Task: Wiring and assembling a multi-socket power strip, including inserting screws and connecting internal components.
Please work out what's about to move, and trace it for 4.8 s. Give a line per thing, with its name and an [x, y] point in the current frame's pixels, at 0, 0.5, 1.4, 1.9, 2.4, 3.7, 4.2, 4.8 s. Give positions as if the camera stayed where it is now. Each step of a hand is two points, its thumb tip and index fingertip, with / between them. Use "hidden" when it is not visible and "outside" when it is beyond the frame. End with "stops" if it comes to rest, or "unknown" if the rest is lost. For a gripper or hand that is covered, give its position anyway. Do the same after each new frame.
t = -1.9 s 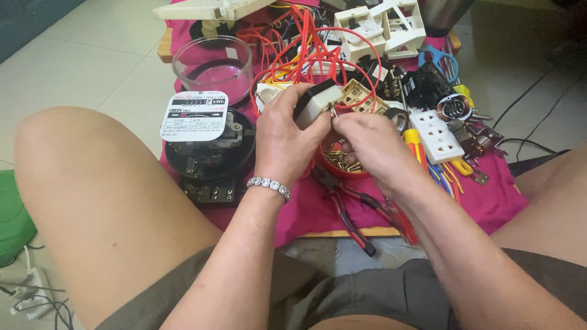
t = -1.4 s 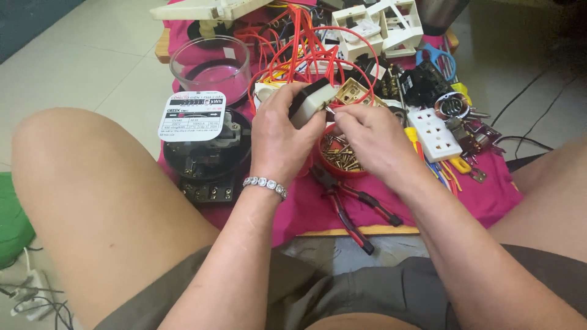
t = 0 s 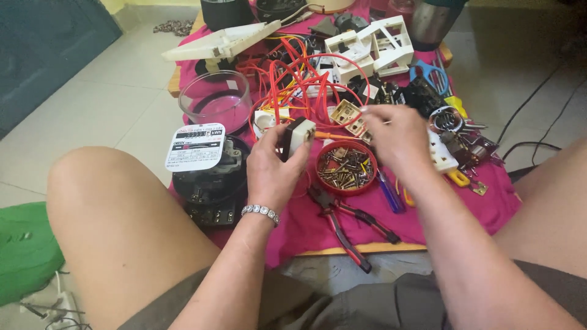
cream and black power strip: [297, 138] [301, 140] [308, 147] [307, 138] [319, 138] [313, 132] [304, 122] [305, 125]
left hand: [309, 149]/[292, 130] [312, 152]/[297, 131] [312, 145]/[301, 128] [313, 152]/[301, 128] [320, 165]/[318, 134] [310, 154]/[311, 124] [305, 146]/[296, 118] [305, 146]/[300, 115]
right hand: [365, 124]/[360, 112] [407, 125]/[408, 111] [383, 154]/[400, 156] [386, 156]/[397, 157] [385, 162]/[406, 156] [321, 144]/[326, 145] [317, 136]/[315, 134] [314, 140]/[315, 136]

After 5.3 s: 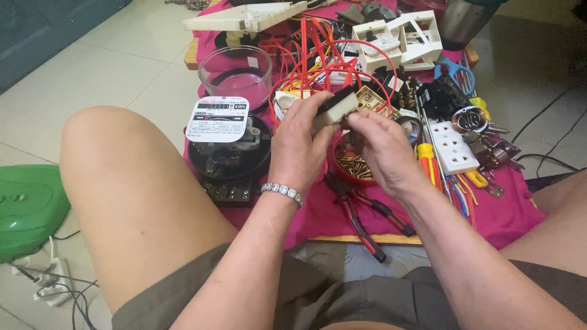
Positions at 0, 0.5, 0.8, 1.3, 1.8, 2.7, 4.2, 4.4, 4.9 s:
cream and black power strip: [336, 107] [334, 107] [335, 108] [334, 107] [310, 110] [305, 110] [295, 107] [295, 105] [301, 102]
long screwdriver with red handle: [437, 160] [437, 160] [437, 160] [437, 160] [437, 160] [437, 160] [444, 167] [404, 170] [399, 175]
left hand: [336, 130]/[330, 96] [334, 131]/[328, 95] [335, 130]/[329, 95] [336, 130]/[328, 96] [314, 105]/[294, 87] [308, 120]/[294, 107] [290, 110]/[289, 105] [288, 107]/[289, 105] [306, 112]/[293, 99]
right hand: [350, 114]/[343, 120] [340, 126]/[347, 120] [345, 120]/[343, 124] [348, 118]/[347, 123] [407, 151]/[396, 146] [448, 165]/[457, 166] [417, 165]/[409, 135] [398, 200]/[384, 163] [397, 194]/[382, 169]

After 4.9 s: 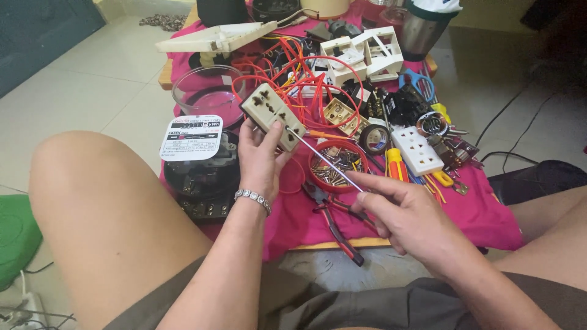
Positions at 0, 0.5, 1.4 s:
cream and black power strip: [272, 116] [292, 116] [289, 119]
long screwdriver with red handle: [349, 180] [357, 194] [337, 176]
left hand: [277, 126]/[265, 114] [295, 138]/[286, 112] [290, 142]/[282, 116]
right hand: [364, 198]/[350, 176] [370, 193]/[349, 192] [365, 213]/[349, 175]

